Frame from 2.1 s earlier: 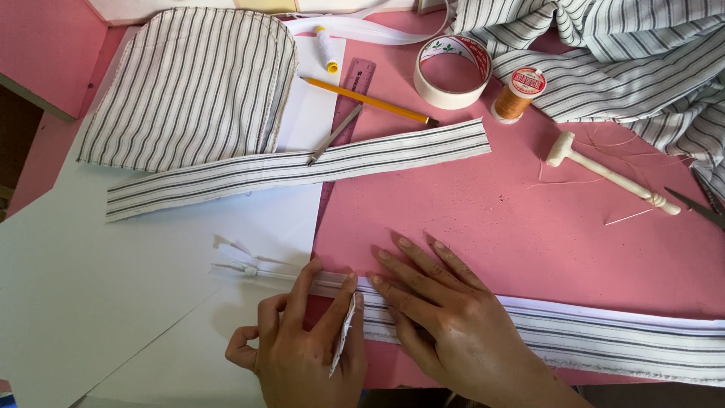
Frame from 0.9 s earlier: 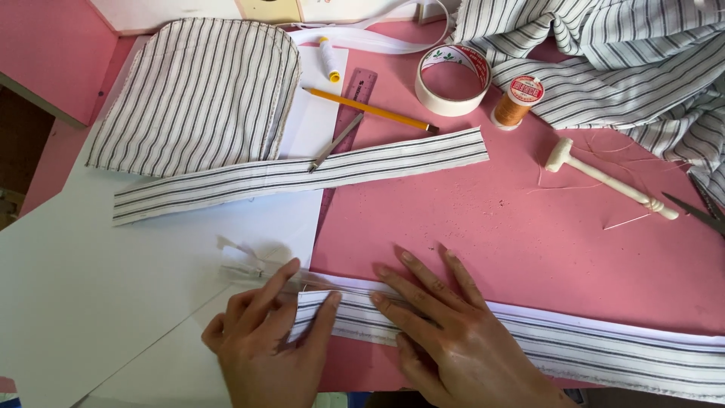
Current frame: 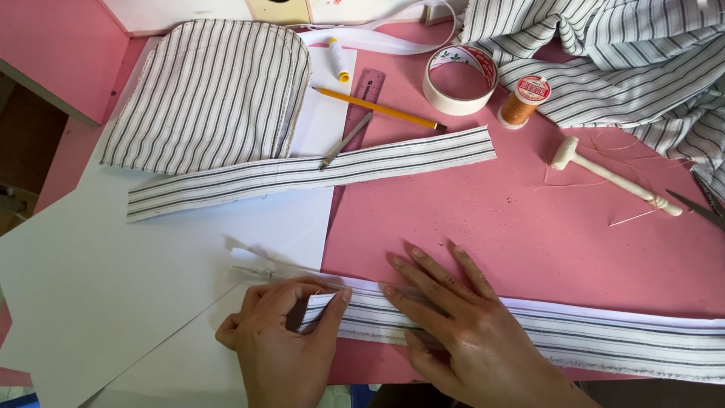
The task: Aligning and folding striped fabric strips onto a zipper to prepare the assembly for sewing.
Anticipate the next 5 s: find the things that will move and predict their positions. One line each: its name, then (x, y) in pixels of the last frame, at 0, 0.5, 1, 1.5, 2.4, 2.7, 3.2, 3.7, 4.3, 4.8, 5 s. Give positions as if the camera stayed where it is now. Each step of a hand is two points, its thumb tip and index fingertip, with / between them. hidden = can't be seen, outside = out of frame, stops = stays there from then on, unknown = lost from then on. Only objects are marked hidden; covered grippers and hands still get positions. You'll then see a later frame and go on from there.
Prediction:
striped fabric strip with white zipper: (544, 335) (541, 335) (539, 336) (542, 350) (543, 351) (548, 364) (549, 379) (573, 358) (570, 363) (574, 374) (564, 350)
left hand: (349, 293)/(334, 296) (345, 293)/(336, 294) (332, 298)/(320, 290) (331, 295)/(319, 295) (308, 282)/(280, 310) (292, 289)/(267, 291) (312, 352)/(318, 332) (275, 343)/(281, 347) outside outside outside/(334, 402)
right hand: (397, 335)/(377, 287) (393, 340)/(367, 295) (387, 351)/(366, 296) (391, 353)/(367, 303) (395, 359)/(371, 308) (400, 371)/(376, 320) (404, 394)/(377, 334) (435, 352)/(411, 302) (431, 355)/(405, 310) (536, 375)/(525, 334) (630, 371)/(624, 333)

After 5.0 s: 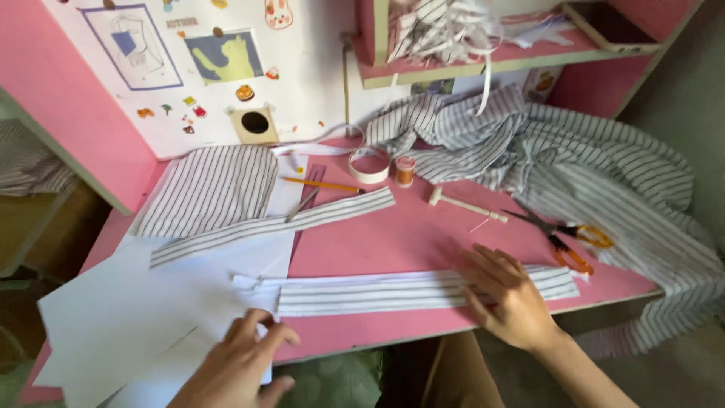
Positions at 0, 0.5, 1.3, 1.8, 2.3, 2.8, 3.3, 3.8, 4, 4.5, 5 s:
striped fabric strip with white zipper: (431, 291) (421, 293) (390, 288) (392, 291) (394, 290) (392, 291) (391, 287) (389, 284) (389, 285) (397, 288) (405, 285)
left hand: (285, 386)/(297, 351) (383, 307)/(390, 279) (349, 311)/(346, 317) (346, 323)/(341, 327) (291, 346)/(310, 327) (362, 296)/(364, 279) (369, 292)/(371, 282) (367, 291)/(362, 277) (366, 291)/(363, 281) (377, 287)/(376, 280) (407, 287)/(401, 278)
right hand: (465, 294)/(455, 272) (406, 340)/(405, 292) (393, 303)/(385, 276) (395, 303)/(386, 290) (397, 303)/(386, 289) (398, 307)/(388, 290) (377, 288)/(372, 275) (373, 283)/(370, 277) (376, 284)/(372, 275) (421, 280)/(413, 271) (418, 283)/(412, 270)

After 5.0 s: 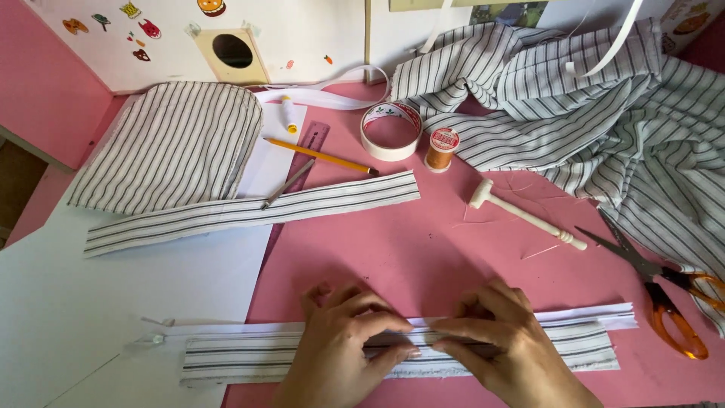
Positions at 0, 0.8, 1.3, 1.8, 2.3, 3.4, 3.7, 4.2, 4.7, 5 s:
striped fabric strip with white zipper: (412, 346) (397, 368) (400, 388) (402, 371) (379, 396) (327, 371) (333, 328) (393, 286) (366, 280) (369, 287)
left hand: (416, 349)/(408, 334) outside/(442, 347) outside/(258, 341) (469, 397)/(450, 313) outside/(537, 399) (506, 353)/(499, 343) (493, 275)/(485, 255) (485, 218)/(476, 235) (480, 212)/(484, 212) (489, 220)/(490, 221)
right hand: (433, 344)/(427, 325) outside/(454, 361) outside/(524, 381) outside/(641, 362) outside (541, 358)/(548, 305) (512, 275)/(511, 254) (497, 229)/(493, 224) (516, 234)/(512, 216) (505, 255)/(502, 227)

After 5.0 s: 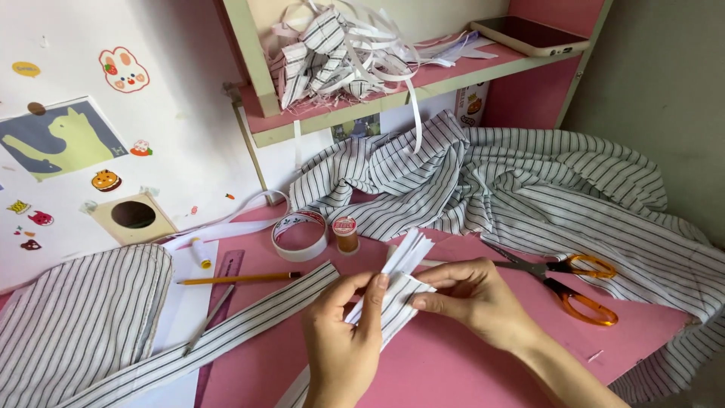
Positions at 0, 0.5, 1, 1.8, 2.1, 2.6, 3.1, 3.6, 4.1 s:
striped fabric strip with white zipper: (301, 394) (348, 401) (349, 404) outside outside outside outside outside outside
left hand: (381, 280)/(386, 282) (391, 283)/(399, 286) (399, 287)/(401, 293) (394, 293)/(391, 303) (394, 296)/(390, 302) (396, 333)/(398, 294) (466, 377)/(432, 351) (442, 353)/(432, 356) (456, 354)/(454, 354)
right hand: (415, 307)/(403, 284) (423, 309)/(408, 292) (416, 311)/(404, 275) (404, 293)/(404, 315) (405, 295)/(409, 315) (414, 308)/(428, 324) (444, 323)/(448, 348) (479, 378)/(457, 356) (491, 379)/(473, 354)

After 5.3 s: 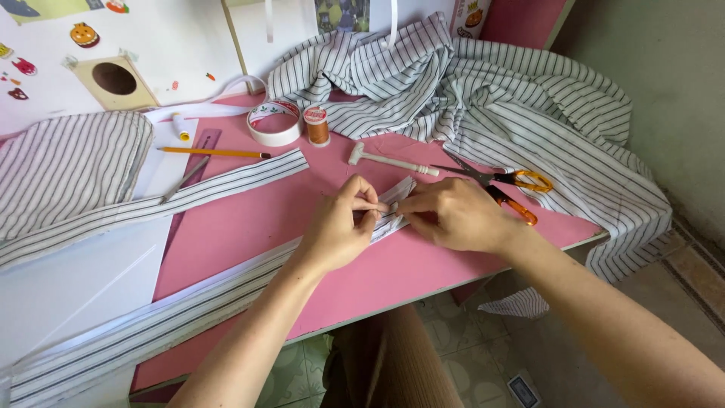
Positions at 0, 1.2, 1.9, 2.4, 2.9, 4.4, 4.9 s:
striped fabric strip with white zipper: (227, 292) (216, 298) (210, 299) (212, 296) (215, 294) (286, 265) (285, 266)
left hand: (373, 214)/(372, 203) (392, 233)/(396, 232) (385, 254)/(396, 228) (383, 255)/(397, 229) (383, 255)/(396, 232) (359, 195)/(362, 196) (353, 194)/(379, 165)
right hand: (407, 220)/(394, 216) (415, 223)/(403, 220) (388, 258)/(390, 195) (396, 264)/(391, 205) (379, 247)/(376, 195) (382, 216)/(396, 208) (385, 212)/(398, 192)

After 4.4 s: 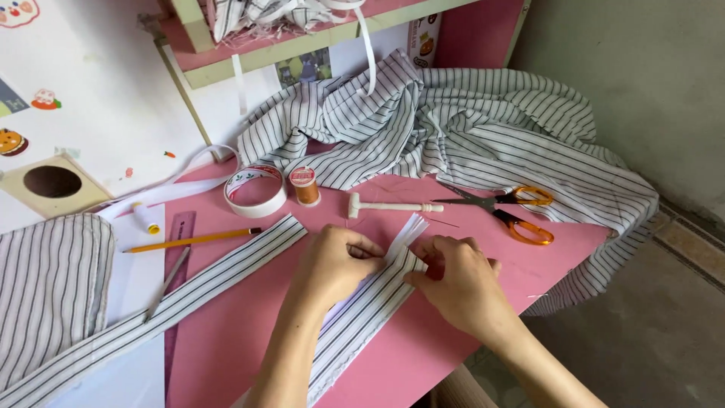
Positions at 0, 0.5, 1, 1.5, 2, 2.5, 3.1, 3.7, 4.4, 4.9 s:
striped fabric strip with white zipper: (319, 365) (318, 365) (322, 362) (323, 363) (317, 371) (311, 376) (309, 379) (310, 378) (304, 375) (307, 381)
left hand: (383, 264)/(385, 262) (374, 262)/(393, 223) (373, 265)/(400, 252) (377, 267)/(403, 257) (384, 268)/(394, 259) (387, 291)/(389, 267) (387, 289)/(390, 268) (388, 288)/(391, 267) (390, 293)/(391, 263) (384, 288)/(385, 234)
right hand: (407, 276)/(417, 262) (410, 272)/(417, 246) (413, 263)/(428, 245) (414, 290)/(428, 295) (410, 276)/(412, 250) (405, 262)/(411, 256) (409, 256)/(408, 252) (408, 252)/(418, 245) (409, 297)/(408, 251) (403, 307)/(404, 262)

